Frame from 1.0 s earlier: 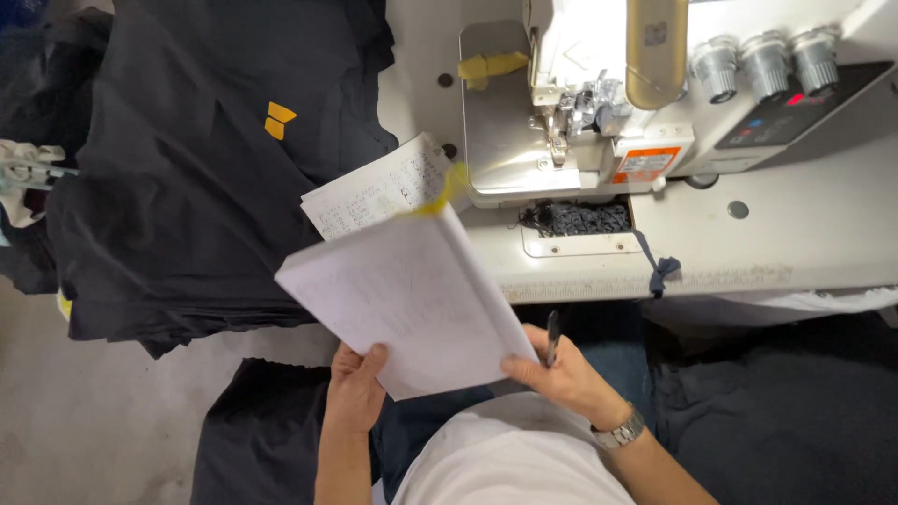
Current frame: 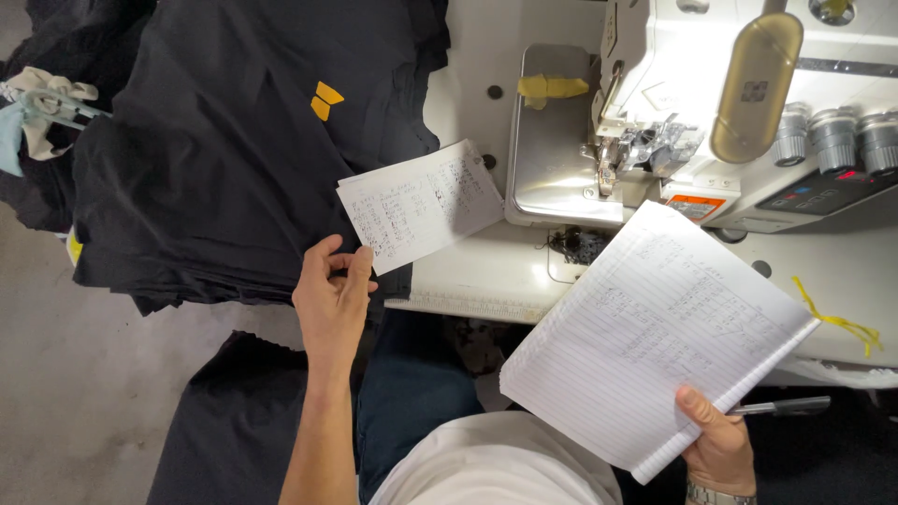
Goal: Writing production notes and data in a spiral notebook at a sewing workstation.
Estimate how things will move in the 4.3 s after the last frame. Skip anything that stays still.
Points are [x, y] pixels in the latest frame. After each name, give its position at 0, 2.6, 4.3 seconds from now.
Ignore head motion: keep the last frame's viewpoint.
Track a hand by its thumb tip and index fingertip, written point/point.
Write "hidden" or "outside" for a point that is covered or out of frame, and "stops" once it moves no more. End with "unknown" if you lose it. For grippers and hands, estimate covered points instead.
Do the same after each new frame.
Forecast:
white lined notebook: [657, 341] [565, 362] [552, 350]
small handwritten paper sheets: [421, 205] [360, 191] [360, 191]
black ballpoint pen: [769, 408] [684, 381] [668, 369]
left hand: [365, 249]/[343, 237] outside/[13, 42] [86, 335]/[98, 370]
right hand: [686, 387]/[697, 338] [607, 390]/[601, 348] [595, 380]/[591, 336]

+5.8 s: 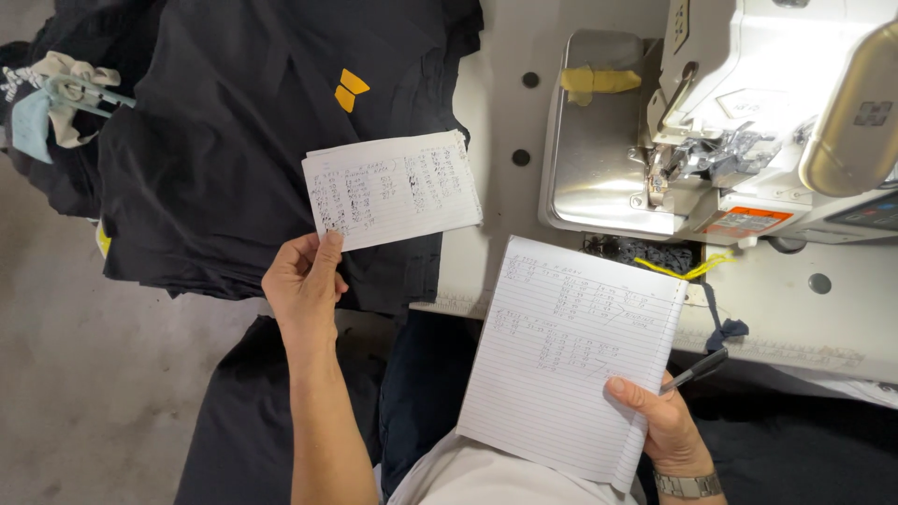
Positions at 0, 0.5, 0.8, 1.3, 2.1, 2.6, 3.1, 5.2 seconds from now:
small handwritten paper sheets: [393, 188] [395, 188] [395, 188] [394, 189] [394, 189] [395, 189] [150, 174] [423, 143]
left hand: [334, 231]/[335, 240] [341, 233]/[342, 245] [340, 234]/[342, 243] [339, 234]/[341, 245] [341, 237]/[341, 246] [341, 237]/[343, 247] [241, 250]/[233, 256] [405, 93]/[418, 76]

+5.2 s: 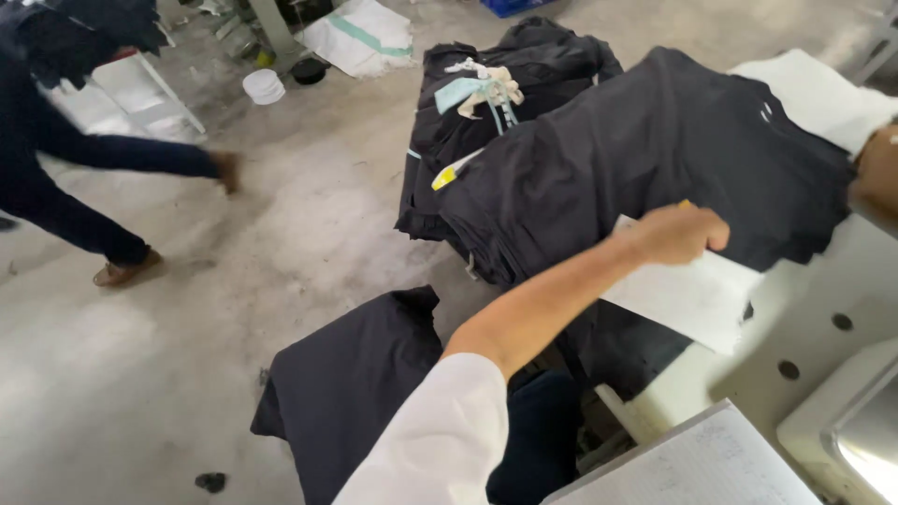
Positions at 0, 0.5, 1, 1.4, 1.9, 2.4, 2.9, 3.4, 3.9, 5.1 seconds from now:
white lined notebook: hidden hidden [649, 408] [664, 422] [684, 428] [686, 436] [677, 449] [676, 451] [669, 453] [668, 455]
small handwritten paper sheets: [682, 290] [675, 283] [675, 283] [675, 283] [675, 283] [675, 283] [675, 283] [675, 283] [675, 283] [661, 288]
black ballpoint pen: hidden hidden hidden outside outside outside [771, 451] [685, 382] [719, 367] [696, 285]
left hand: [710, 250]/[732, 248] [611, 370]/[640, 366] [622, 436]/[642, 413] [625, 412]/[625, 387] [661, 402]/[656, 369] [642, 418]/[617, 345] [623, 418]/[608, 355] [618, 422]/[608, 358] [611, 418]/[602, 358] [609, 422]/[601, 362]

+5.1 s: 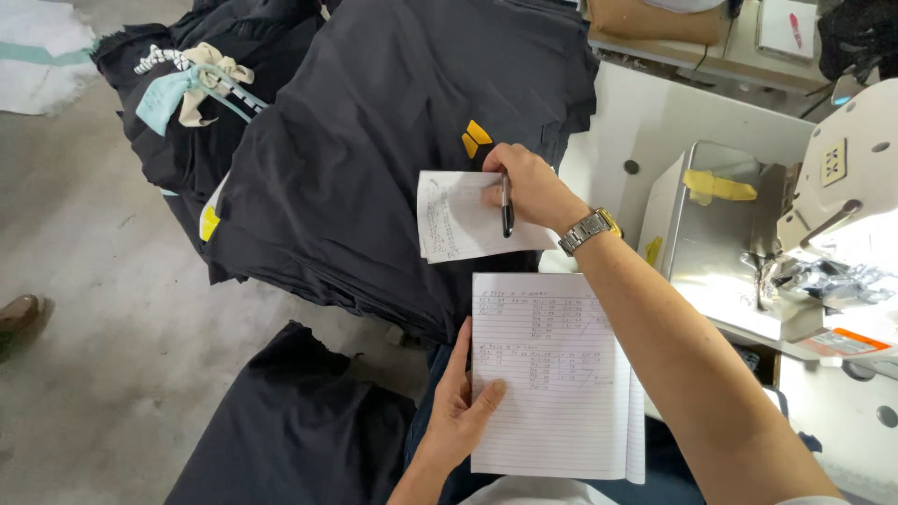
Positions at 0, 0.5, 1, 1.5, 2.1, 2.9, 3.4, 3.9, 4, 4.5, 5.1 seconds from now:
white lined notebook: [556, 375] [534, 349] [559, 323] [553, 306] [549, 299] stops
small handwritten paper sheets: [480, 216] [498, 154] [508, 179] stops
black ballpoint pen: [505, 198] [526, 137] [613, 387] [598, 425] [572, 418] [553, 410] [548, 408] [552, 410] [553, 411] [563, 414] [554, 412]
left hand: [498, 381]/[466, 323] [475, 359]/[437, 301] [504, 327]/[461, 276] [510, 341]/[467, 279] [494, 348]/[462, 284] [496, 359]/[466, 285] [494, 361]/[466, 285] [493, 359]/[464, 283] stops
right hand: [489, 195]/[489, 175] [519, 93]/[526, 76] [544, 334]/[545, 328] [542, 371]/[546, 366] [525, 368]/[544, 378] [508, 360]/[525, 379] [508, 357]/[524, 375] [508, 358]/[525, 380] [507, 359]/[523, 380] [518, 361]/[534, 380] [512, 356]/[528, 378]

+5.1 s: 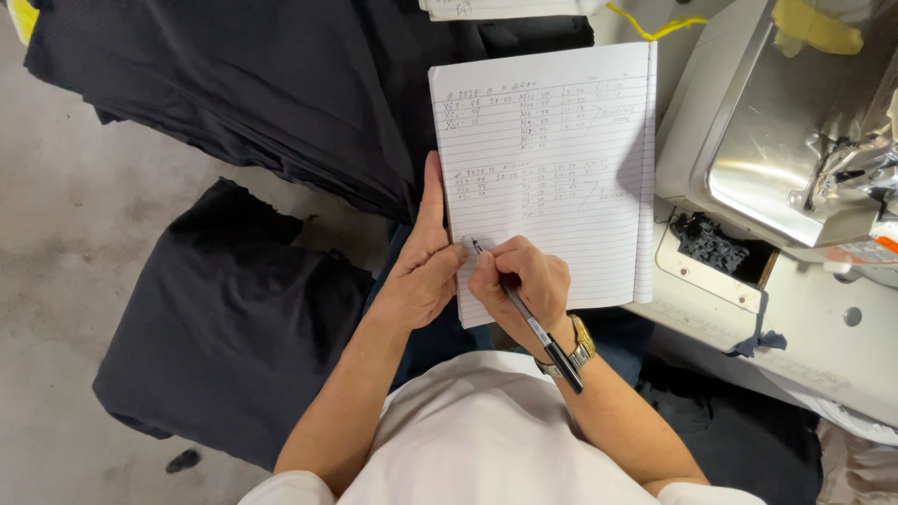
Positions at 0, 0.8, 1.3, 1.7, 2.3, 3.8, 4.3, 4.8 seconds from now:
white lined notebook: [547, 182] [547, 181] [548, 180] [547, 182] [557, 206] [540, 179] stops
left hand: [464, 246]/[431, 157] [464, 245]/[431, 153] [465, 246]/[432, 152] [459, 245]/[425, 155] [478, 243]/[429, 158] [458, 230]/[419, 146] stops

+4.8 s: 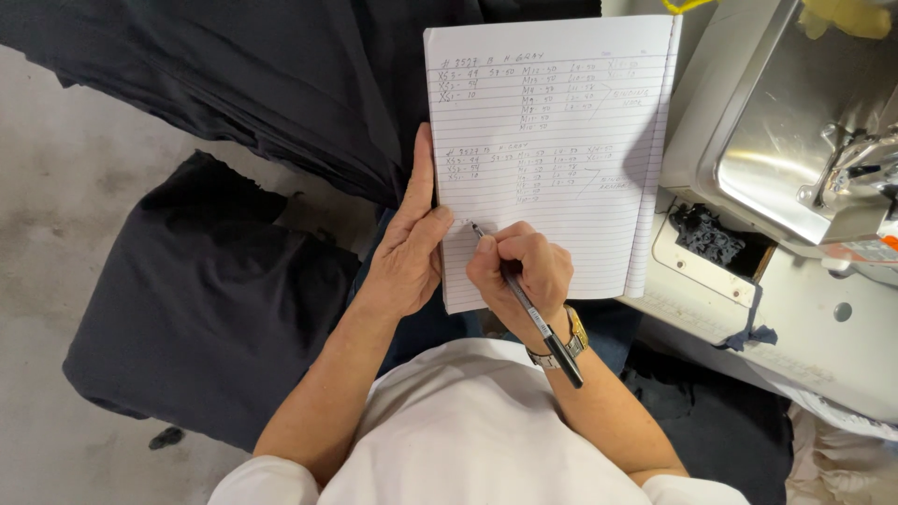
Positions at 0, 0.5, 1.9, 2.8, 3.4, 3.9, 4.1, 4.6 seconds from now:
white lined notebook: [546, 163] [545, 161] [542, 162] [545, 188] [544, 196] [545, 189] [544, 187] [538, 167]
black ballpoint pen: [528, 306] [530, 304] [537, 307] [555, 308] [591, 280] [565, 299] [560, 300] [544, 305]
left hand: [450, 210]/[426, 133] [452, 213]/[428, 133] [448, 211]/[424, 131] [482, 239]/[416, 130] [487, 244]/[411, 156] [493, 234]/[419, 140] [494, 228]/[418, 135] [485, 225]/[416, 137]
right hand: [489, 237]/[503, 263] [493, 237]/[508, 262] [505, 240]/[522, 266] [515, 237]/[533, 266] [540, 214]/[552, 246] [522, 229]/[540, 257] [517, 230]/[537, 256] [511, 235]/[526, 257]

